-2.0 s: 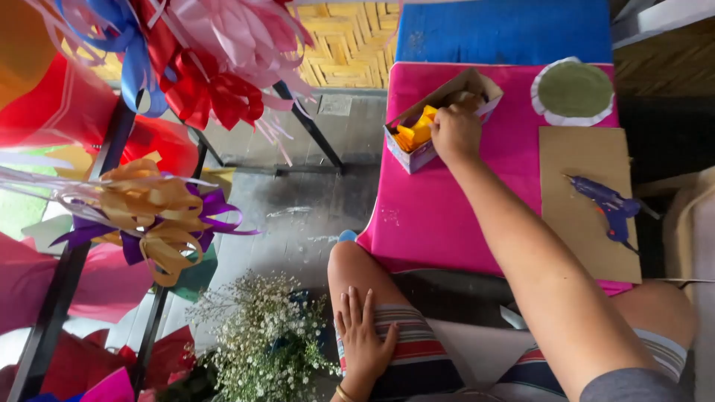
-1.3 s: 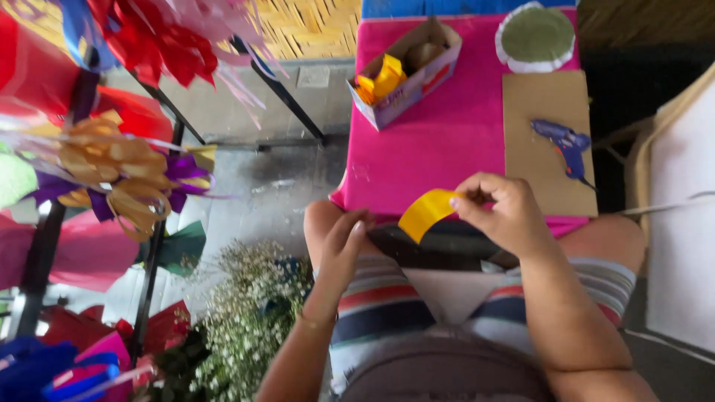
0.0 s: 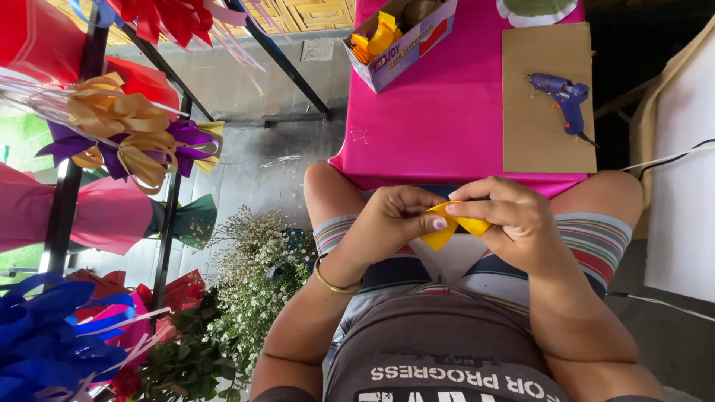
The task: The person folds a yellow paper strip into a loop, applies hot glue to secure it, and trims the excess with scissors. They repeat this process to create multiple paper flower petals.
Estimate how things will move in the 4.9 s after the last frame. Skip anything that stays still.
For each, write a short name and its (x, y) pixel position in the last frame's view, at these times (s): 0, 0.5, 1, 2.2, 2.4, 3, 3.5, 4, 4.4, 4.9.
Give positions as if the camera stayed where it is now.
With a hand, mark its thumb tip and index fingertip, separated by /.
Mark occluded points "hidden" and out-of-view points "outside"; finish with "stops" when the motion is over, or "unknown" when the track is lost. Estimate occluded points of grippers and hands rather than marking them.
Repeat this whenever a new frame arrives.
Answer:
yellow ribbon strip: (449, 218) (447, 204) (449, 211) (447, 205) (449, 206) (440, 208) (450, 224) (452, 226) (448, 228) (450, 265)
left hand: (455, 224)/(457, 208) (436, 197)/(441, 190) (439, 201)/(445, 204) (437, 199)/(441, 195) (437, 200)/(439, 195) (436, 193)/(442, 192) (438, 210)/(443, 206) (441, 217)/(445, 208) (437, 214)/(440, 213) (431, 255)/(428, 250)
right hand: (461, 211)/(447, 213) (471, 253)/(466, 159) (452, 202)/(453, 205) (450, 194)/(453, 188) (450, 194)/(457, 189) (455, 207)/(435, 193) (455, 205)/(446, 198) (445, 208)/(450, 204) (448, 213)/(451, 216) (434, 252)/(440, 256)

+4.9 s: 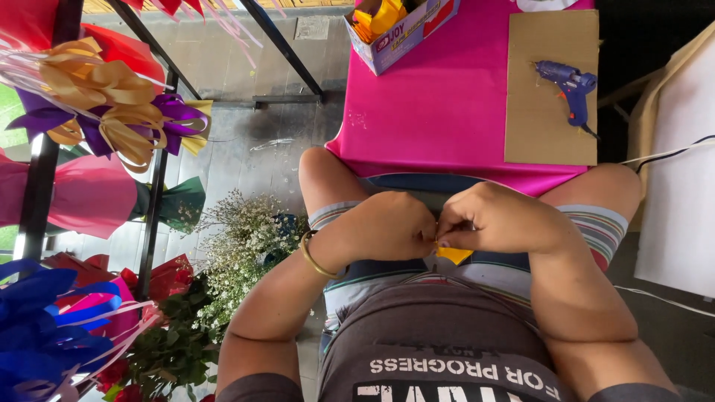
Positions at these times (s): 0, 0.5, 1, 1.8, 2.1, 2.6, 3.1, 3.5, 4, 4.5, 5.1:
yellow ribbon strip: (454, 255) (434, 181) (443, 207) (438, 215) (425, 214) (443, 216) (447, 219) (448, 218) (447, 217) (440, 213) (432, 217)
blue hot glue gun: (571, 84) (571, 84) (571, 84) (569, 83) (609, 70) (581, 243) (533, 251) (531, 252) (530, 252) (536, 250) (548, 243)
left hand: (435, 245)/(431, 239) (429, 202)/(432, 202) (437, 220)/(434, 197) (424, 218)/(428, 213) (412, 216)/(417, 213) (427, 221)/(435, 215) (429, 225)/(438, 217) (431, 225)/(439, 216) (428, 223)/(437, 215) (420, 219)/(428, 214) (413, 223)/(421, 217)
right hand: (438, 242)/(444, 245) (455, 224)/(451, 183) (447, 206)/(454, 212) (559, 101)/(605, 79) (585, 85)/(590, 82) (565, 261)/(565, 227) (521, 265)/(541, 244) (519, 265)/(540, 244) (518, 264)/(541, 248) (524, 263)/(548, 246) (534, 260)/(555, 241)

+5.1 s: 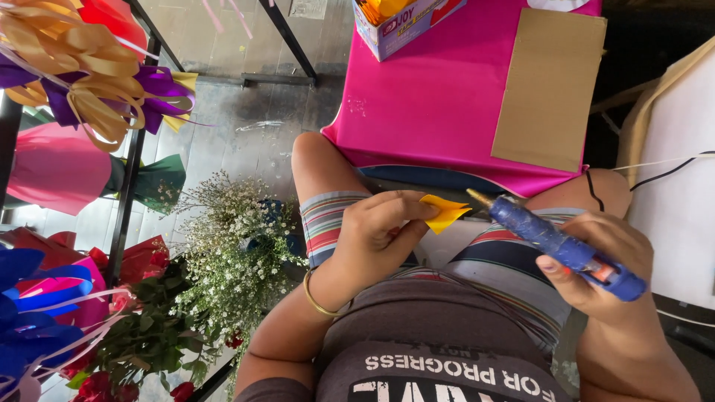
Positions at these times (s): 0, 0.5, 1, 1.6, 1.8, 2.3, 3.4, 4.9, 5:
yellow ribbon strip: (444, 212) (449, 210) (450, 211) (444, 207) (442, 204) (452, 217) (461, 226) stops
blue hot glue gun: (562, 246) (559, 252) (555, 249) (558, 244) (575, 207) (561, 94) (522, 115) stops
left hand: (422, 217)/(432, 212) (435, 218)/(443, 209) (433, 218)/(441, 211) (424, 215)/(433, 209) (427, 213)/(432, 205) (447, 223)/(426, 192) (453, 218)/(457, 212) (468, 255)/(460, 180) (464, 255)/(460, 192)
right hand: (541, 261)/(560, 244) (537, 269)/(554, 241) (532, 261)/(555, 244) (538, 257)/(558, 243) (557, 221)/(570, 207) (549, 100)/(556, 105) (467, 216)/(470, 216) (474, 217)/(476, 214) (474, 213)/(474, 213)

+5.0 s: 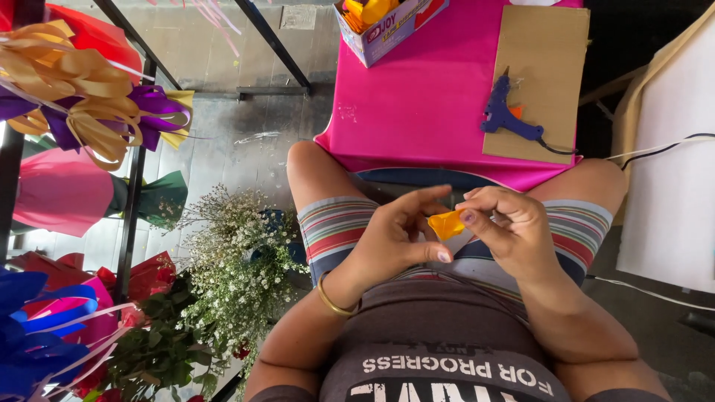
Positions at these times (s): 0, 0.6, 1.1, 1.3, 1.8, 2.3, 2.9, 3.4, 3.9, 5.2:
yellow ribbon strip: (446, 224) (447, 214) (441, 215) (442, 214) (440, 215) (446, 214) (423, 208) (413, 194) (426, 187) (419, 183)
blue hot glue gun: (504, 113) (504, 113) (504, 113) (504, 113) (504, 113) (504, 113) (504, 113) (521, 105) (518, 222) (529, 217)
left hand: (453, 254)/(447, 192) (345, 183)/(398, 233) (431, 213)/(434, 187) (440, 223)/(440, 197) (435, 214)/(433, 194) (388, 192)/(404, 207) (422, 206)/(425, 200) (410, 196)/(415, 188) (420, 191)/(430, 185) (410, 185)/(421, 183)
right hand: (461, 212)/(462, 211) (461, 207)/(461, 202) (474, 212)/(464, 183) (448, 215)/(451, 211) (442, 209)/(445, 216) (455, 212)/(457, 218) (471, 156)/(473, 139) (515, 128)/(528, 110) (510, 239)/(517, 222) (522, 239)/(528, 224)

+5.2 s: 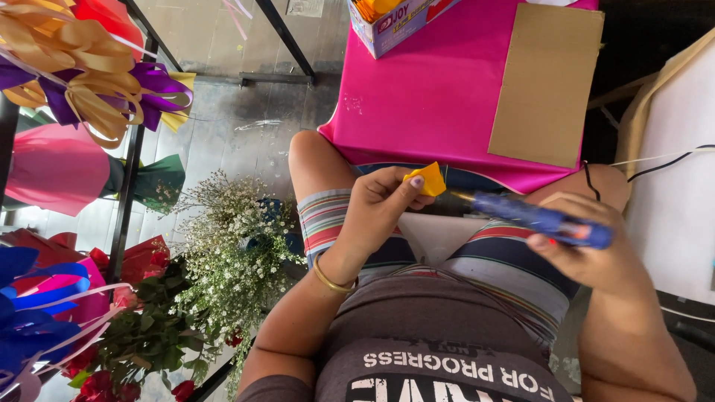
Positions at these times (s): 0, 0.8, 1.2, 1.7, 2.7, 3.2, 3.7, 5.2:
yellow ribbon strip: (428, 180) (424, 186) (440, 201) (448, 218) (446, 216) (433, 203) (425, 194) (429, 198)
blue hot glue gun: (538, 220) (563, 106) (559, 111) (559, 111) (559, 111) (559, 111) (558, 111) (523, 228)
left hand: (420, 181)/(430, 181) (421, 188)/(429, 182) (436, 201)/(446, 197) (448, 225)/(455, 215) (451, 224)/(451, 212) (435, 206)/(434, 203) (428, 197)/(426, 192) (433, 199)/(434, 198)
right hand: (527, 242)/(533, 228) (547, 120)/(565, 113) (511, 206)/(514, 202) (465, 239)/(467, 230) (463, 226)/(485, 188) (598, 132)/(632, 118) (554, 129)/(557, 119) (520, 241)/(540, 230)

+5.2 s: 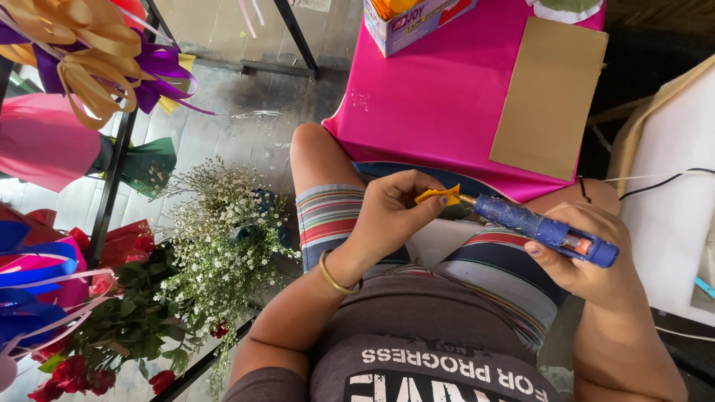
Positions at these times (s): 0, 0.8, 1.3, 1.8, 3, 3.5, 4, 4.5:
yellow ribbon strip: (440, 197) (443, 198) (453, 209) (452, 213) (453, 219) (441, 223) (444, 217) (441, 230)
blue hot glue gun: (543, 230) (558, 115) (514, 129) stops
left hand: (445, 198)/(445, 197) (446, 200)/(447, 196) (461, 213)/(463, 201) (461, 220)/(466, 209) (442, 222)/(438, 239) (453, 230)/(455, 230) (451, 223)/(455, 224) (444, 236)/(444, 233)
right hand: (526, 245)/(545, 236) (543, 123)/(550, 131) (468, 229)/(468, 191) (466, 229)/(467, 214) (467, 221)/(466, 228) (455, 232)/(461, 241) (453, 221)/(456, 230) (453, 234)/(460, 237)

